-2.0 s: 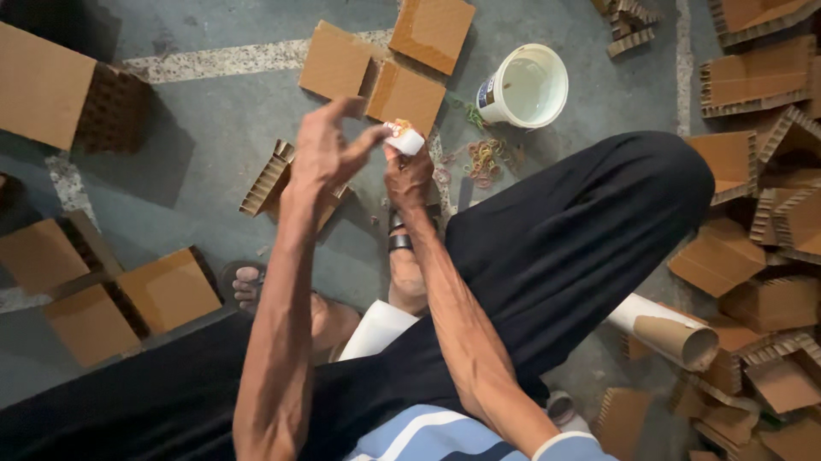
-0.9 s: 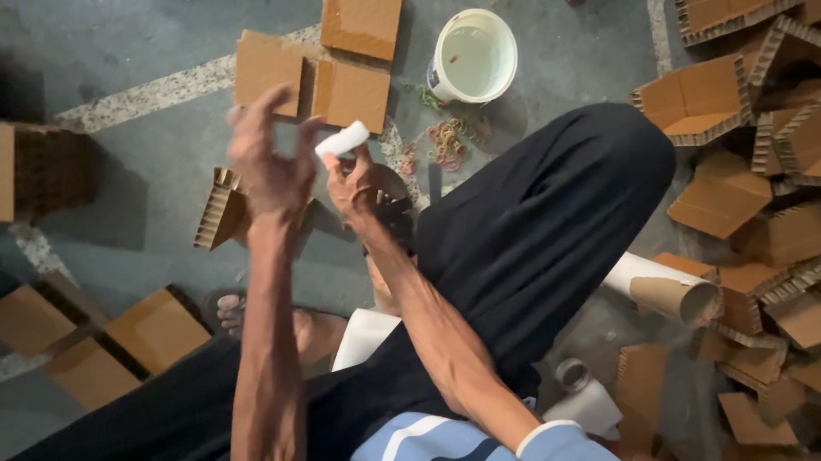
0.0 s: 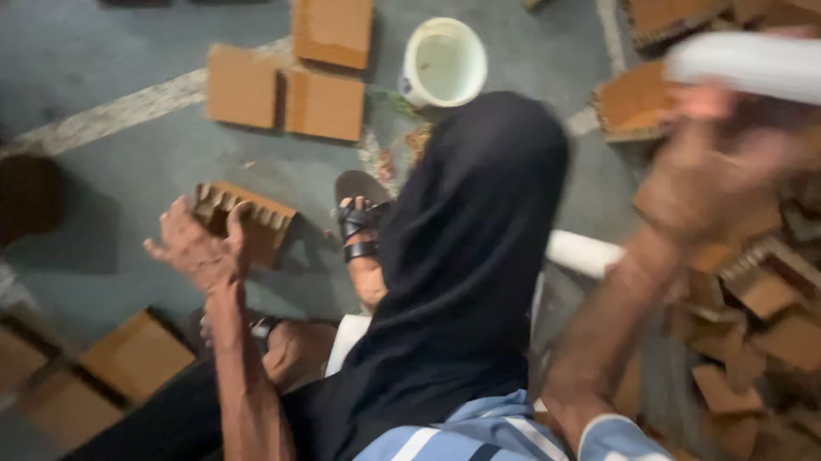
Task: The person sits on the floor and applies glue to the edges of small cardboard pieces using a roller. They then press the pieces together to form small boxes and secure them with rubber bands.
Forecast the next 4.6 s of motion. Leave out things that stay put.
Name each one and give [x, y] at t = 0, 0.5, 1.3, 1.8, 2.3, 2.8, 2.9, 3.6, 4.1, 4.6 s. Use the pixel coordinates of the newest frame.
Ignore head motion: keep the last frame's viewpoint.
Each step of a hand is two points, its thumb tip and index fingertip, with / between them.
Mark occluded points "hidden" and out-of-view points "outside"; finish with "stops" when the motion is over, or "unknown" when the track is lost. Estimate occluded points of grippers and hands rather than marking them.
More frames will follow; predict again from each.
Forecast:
white foam glue roller: [747, 65] [461, 105] [467, 116] stops
pink rubber band: hidden hidden [424, 168] [416, 169] [361, 201] [244, 269] [252, 261] [252, 248] [242, 250] hidden
left hand: [239, 207]/[182, 198] [208, 228]/[164, 221] [207, 238]/[165, 229] [220, 225]/[174, 219] [238, 211]/[190, 202] [220, 262]/[224, 238] [246, 262]/[248, 244] [238, 248]/[243, 242] [236, 248]/[239, 244] [233, 249]/[234, 253]
right hand: [688, 97]/[721, 82] [457, 122]/[460, 108] [424, 171]/[424, 163] [423, 171]/[423, 168] [557, 103]/[546, 107] [248, 257]/[246, 251] [252, 252]/[251, 247] [279, 208]/[275, 198] [247, 254]/[239, 237] [248, 258]/[239, 236]

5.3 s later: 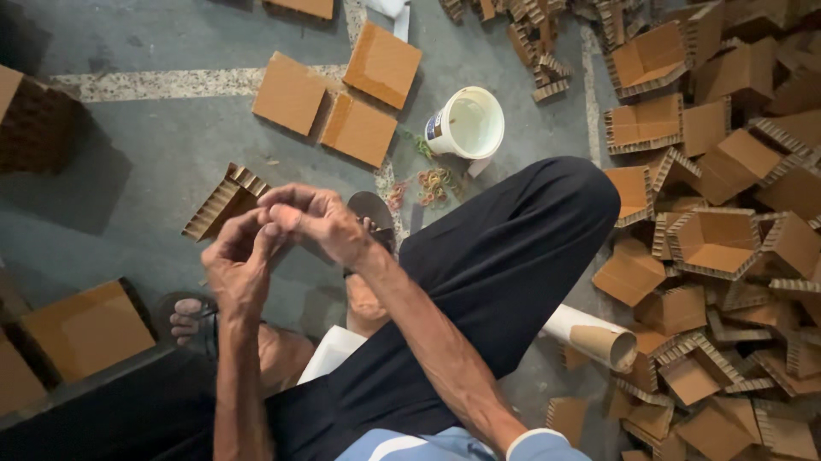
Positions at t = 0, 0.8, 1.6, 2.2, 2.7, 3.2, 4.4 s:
honeycomb cardboard corner piece: [231, 205] [231, 205] [260, 221] [280, 212] [256, 213] [210, 198] [223, 286]
pink rubber band: hidden [225, 205] hidden hidden hidden hidden [232, 284]
left hand: [269, 222]/[265, 209] [184, 256]/[145, 208] [233, 207]/[152, 187] [280, 199]/[195, 163] [282, 213]/[230, 193] [277, 237]/[238, 207] [170, 304]/[206, 264]
right hand: [280, 211]/[263, 204] [254, 166]/[261, 136] [278, 220]/[271, 186] [323, 259]/[318, 230] [291, 234]/[292, 203] [250, 253]/[253, 198] [280, 346]/[255, 187]

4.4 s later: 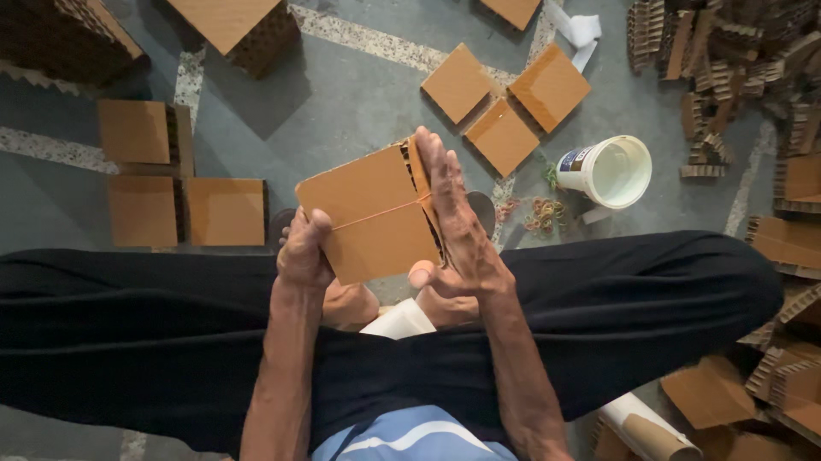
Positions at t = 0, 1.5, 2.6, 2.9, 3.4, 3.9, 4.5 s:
honeycomb cardboard corner piece: [372, 213] [385, 231] [377, 223] [375, 215] [373, 214] [369, 214] [380, 206]
pink rubber band: [378, 214] [399, 241] [402, 234] [400, 227] [395, 222] [397, 215] hidden
left hand: [319, 210]/[350, 191] [374, 218]/[382, 211] [352, 210]/[362, 195] [353, 203]/[359, 189] [353, 201]/[361, 188] [359, 197]/[365, 185] [354, 185]/[361, 175]
right hand: [414, 280]/[442, 138] [477, 177]/[464, 122] [470, 178]/[480, 120] [460, 182]/[478, 124] [442, 183]/[483, 130] [439, 167]/[470, 116] [463, 206]/[481, 139]

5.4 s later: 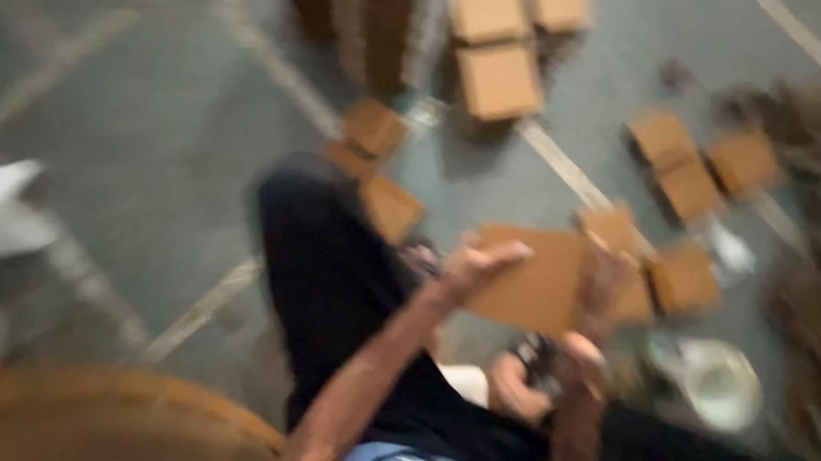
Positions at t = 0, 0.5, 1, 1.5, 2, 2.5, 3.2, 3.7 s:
honeycomb cardboard corner piece: [529, 279] [514, 272] [511, 271] [517, 270] [511, 261] [510, 259] [531, 288] [525, 292]
pink rubber band: hidden [533, 276] [531, 275] [537, 274] [532, 266] [529, 264] [552, 295] [544, 298]
left hand: [517, 250]/[529, 247] [501, 252]/[509, 247] [499, 255]/[508, 248] [504, 249]/[513, 245] [497, 243]/[507, 237] [498, 242]/[506, 237] [521, 270]/[526, 265] [520, 273]/[524, 270]
right hand: [539, 296]/[558, 208] [569, 331]/[598, 241] [548, 329]/[592, 243] [569, 330]/[613, 249] [556, 361]/[605, 271] [535, 341]/[593, 268] [708, 358]/[689, 246] [680, 356]/[655, 247]

